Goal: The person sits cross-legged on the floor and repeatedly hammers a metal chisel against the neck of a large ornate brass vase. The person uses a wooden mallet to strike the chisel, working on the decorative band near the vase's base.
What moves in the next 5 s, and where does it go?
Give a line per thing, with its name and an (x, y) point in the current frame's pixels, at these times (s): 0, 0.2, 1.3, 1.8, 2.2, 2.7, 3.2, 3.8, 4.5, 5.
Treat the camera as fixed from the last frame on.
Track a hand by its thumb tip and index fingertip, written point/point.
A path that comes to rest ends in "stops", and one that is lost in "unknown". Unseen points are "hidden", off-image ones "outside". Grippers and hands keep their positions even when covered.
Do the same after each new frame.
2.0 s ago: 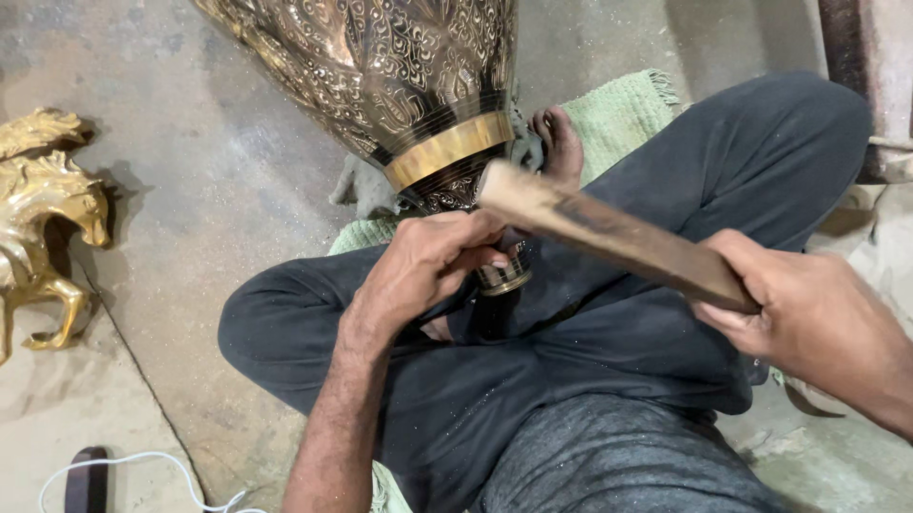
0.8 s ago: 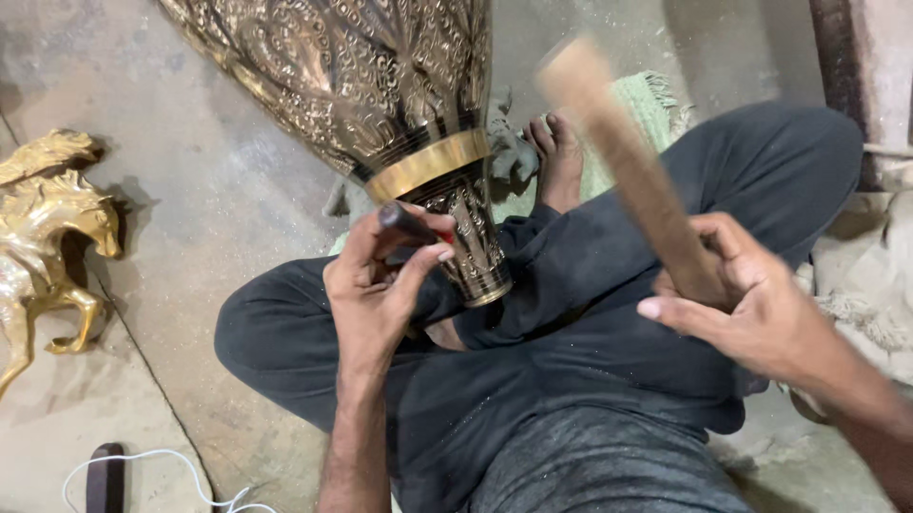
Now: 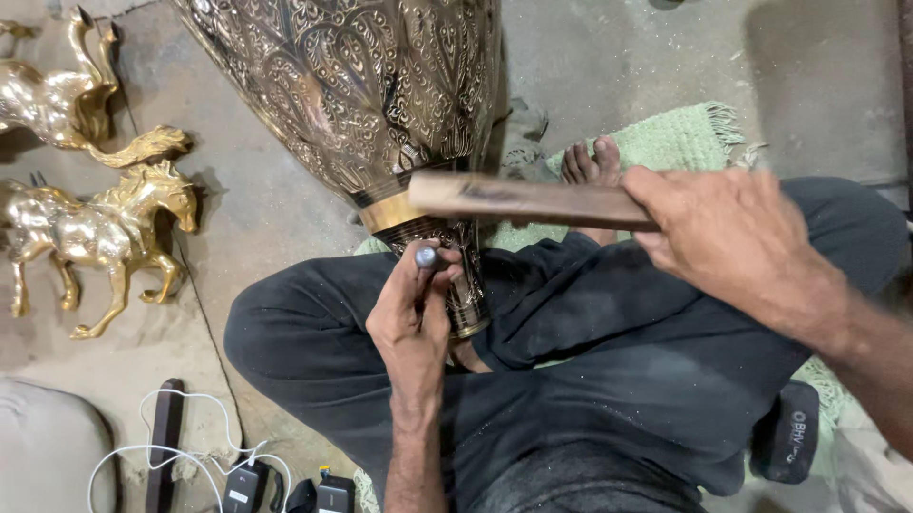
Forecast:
wooden mallet stick: (556, 204) (495, 200) (472, 228) (473, 245) (475, 244) (459, 183) (485, 238) (475, 188) (584, 146) (548, 210)
metal chisel: (428, 261) (418, 259) (416, 267) (418, 295) (422, 295) (428, 261) (428, 287) (435, 264) (431, 235) (478, 239)
left hand: (436, 275)/(431, 240) (434, 274)/(421, 243) (437, 273)/(425, 253) (435, 286)/(428, 256) (443, 279)/(432, 266) (445, 276)/(429, 251) (446, 277)/(430, 247) (447, 281)/(431, 244) (447, 264)/(430, 215) (472, 270)/(470, 217)
right hand: (631, 227)/(640, 200) (599, 220)/(603, 197) (602, 217)/(599, 203) (587, 218)/(574, 207) (589, 221)/(582, 210) (586, 223)/(579, 210) (603, 228)/(580, 201) (587, 227)/(577, 203) (591, 245)/(610, 210) (608, 261)/(615, 235)

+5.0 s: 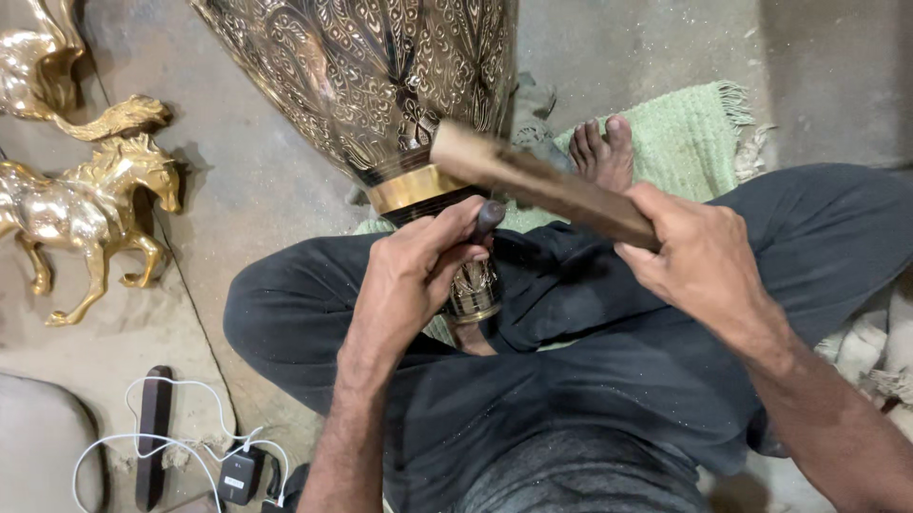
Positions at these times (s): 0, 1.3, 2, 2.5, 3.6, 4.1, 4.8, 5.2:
wooden mallet stick: (556, 190) (570, 211) (564, 197) (593, 164) (563, 211) (573, 209) (600, 344) (591, 422)
metal chisel: (485, 221) (484, 234) (483, 225) (489, 227) (478, 239) (475, 238) (215, 384) (245, 410)
left hand: (478, 253)/(477, 198) (483, 254)/(482, 217) (478, 251)/(475, 199) (479, 260)/(474, 206) (473, 253)/(470, 222) (470, 255)/(468, 227) (251, 365)/(203, 368) (276, 406)/(244, 396)
right hand: (618, 244)/(626, 216) (633, 235)/(641, 216) (635, 225)/(645, 204) (635, 228)/(652, 206) (643, 226)/(645, 201) (654, 222)/(649, 188) (644, 392)/(638, 355) (635, 479)/(602, 401)

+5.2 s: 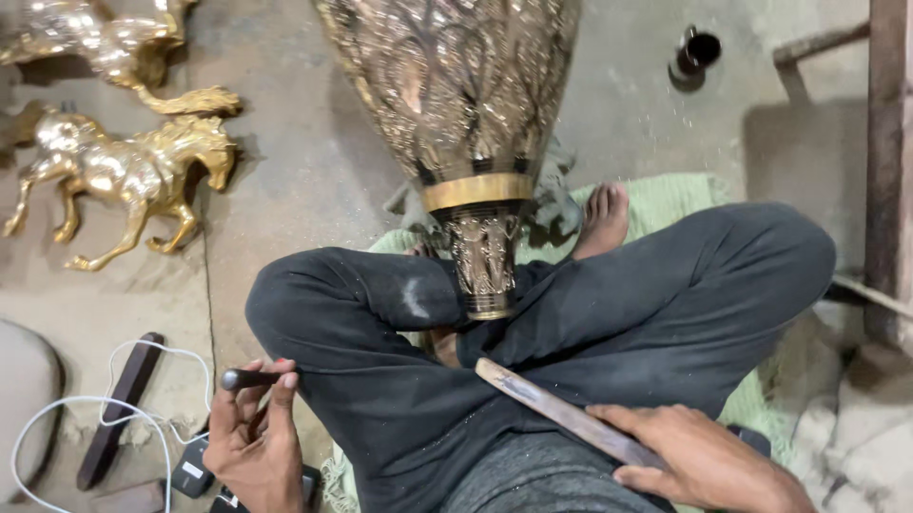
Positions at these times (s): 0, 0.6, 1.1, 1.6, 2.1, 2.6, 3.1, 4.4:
wooden mallet stick: (578, 420) (576, 383) (561, 374) (561, 374) (546, 342) (610, 383) (765, 335) (522, 140)
metal chisel: (257, 379) (333, 366) (435, 310) (427, 307) (352, 317) (360, 261) (420, 212) (443, 212)
large ornate brass vase: (456, 93) (456, 93) (393, 25) (360, 12) (361, 59) stops
left hand: (287, 378)/(257, 365) (358, 365)/(347, 352) (458, 310)/(439, 304) (458, 303)/(438, 303) (363, 309)/(358, 297) (376, 281)/(355, 240) (438, 229)/(415, 185) (450, 229)/(441, 192)
right hand: (612, 475)/(585, 406) (542, 333)/(542, 275) (483, 310)/(489, 316) (487, 299)/(501, 312) (569, 332)/(568, 325) (677, 422)/(668, 389) (800, 457)/(788, 382) (682, 151)/(659, 99)

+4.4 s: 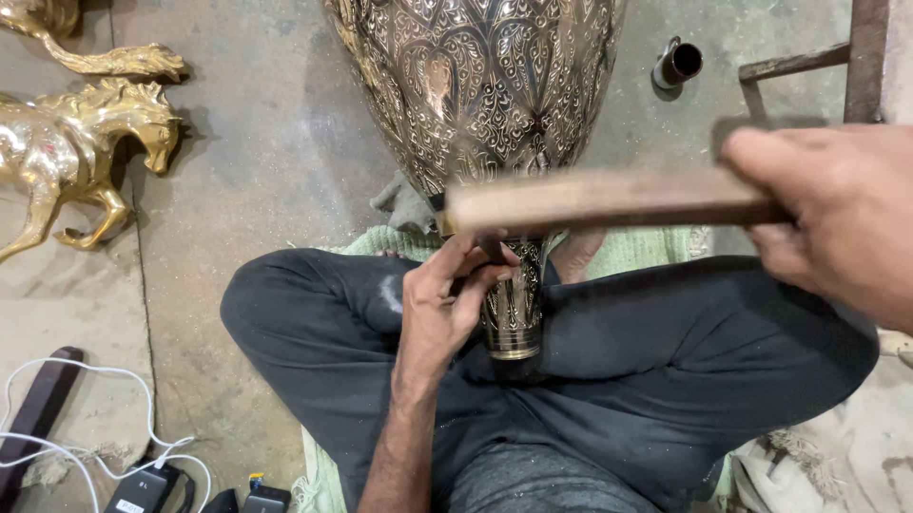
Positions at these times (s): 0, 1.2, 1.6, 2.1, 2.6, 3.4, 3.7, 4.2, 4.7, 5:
wooden mallet stick: (635, 200) (594, 188) (604, 219) (587, 204) (610, 194) (568, 236) (561, 218) (552, 258) (553, 250) (552, 235)
metal chisel: (492, 249) (499, 251) (504, 260) (499, 258) (505, 268) (501, 275) (493, 275) (496, 292) (491, 287) (487, 285)
left hand: (496, 267)/(495, 229) (501, 275)/(494, 233) (504, 278)/(499, 243) (502, 279)/(502, 249) (509, 288)/(500, 261) (504, 293)/(503, 260) (500, 296)/(499, 278) (496, 302)/(501, 286) stops
right hand: (745, 225)/(734, 178) (705, 235)/(701, 196) (706, 233)/(700, 189) (711, 238)/(701, 206) (710, 245)/(706, 209) (697, 248)/(688, 222) (675, 255)/(670, 225) (662, 258)/(646, 232) (665, 258)/(649, 227) (671, 262)/(653, 229)

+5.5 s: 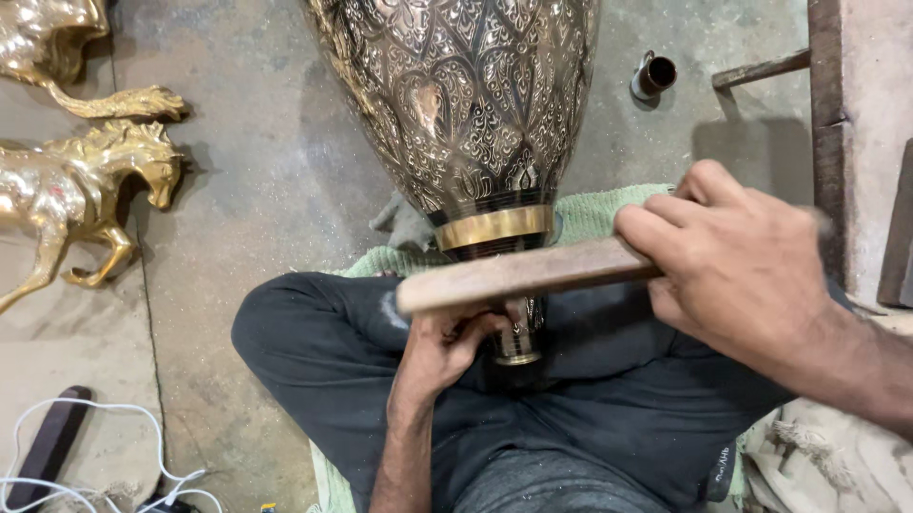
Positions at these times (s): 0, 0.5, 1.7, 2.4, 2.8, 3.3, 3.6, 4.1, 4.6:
wooden mallet stick: (549, 271) (537, 243) (598, 191) (574, 185) (574, 204) (569, 198) (571, 220) (577, 196) (589, 216)
metal chisel: (495, 308) (489, 294) (495, 256) (501, 256) (497, 256) (502, 260) (510, 266) (506, 257) (508, 266)
left hand: (496, 316)/(505, 297) (496, 319)/(495, 291) (502, 270)/(492, 233) (503, 274)/(502, 241) (505, 276)/(500, 238) (509, 277)/(510, 254) (509, 278)/(506, 247) (513, 279)/(507, 243) (519, 282)/(515, 258)
right hand: (668, 255)/(645, 235) (663, 260)/(645, 236) (681, 224)/(691, 187) (686, 191)/(666, 176) (683, 187)/(672, 178) (664, 203)/(653, 182) (675, 199)/(659, 186) (685, 192)/(675, 183) (701, 207)/(683, 184)

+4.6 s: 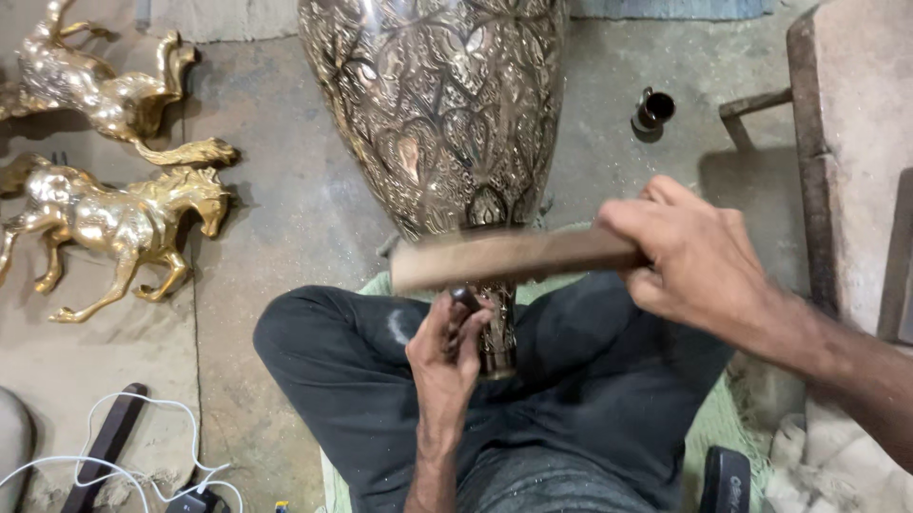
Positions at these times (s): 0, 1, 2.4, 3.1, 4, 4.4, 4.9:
wooden mallet stick: (535, 256) (534, 237) (539, 259) (536, 263) (539, 285) (538, 287) (557, 288)
metal chisel: (465, 299) (467, 299) (476, 302) (475, 306) (485, 318) stops
left hand: (475, 314)/(470, 293) (480, 318)/(470, 292) (484, 321)/(476, 292) (487, 320)/(478, 313) (488, 325)/(485, 310) (491, 326)/(487, 309) (486, 323)/(477, 311)
right hand: (641, 251)/(620, 229) (643, 269)/(613, 237) (633, 274)/(616, 245) (629, 282)/(612, 249) (627, 292)/(612, 260) (632, 293)/(614, 262) (651, 304)/(631, 273)

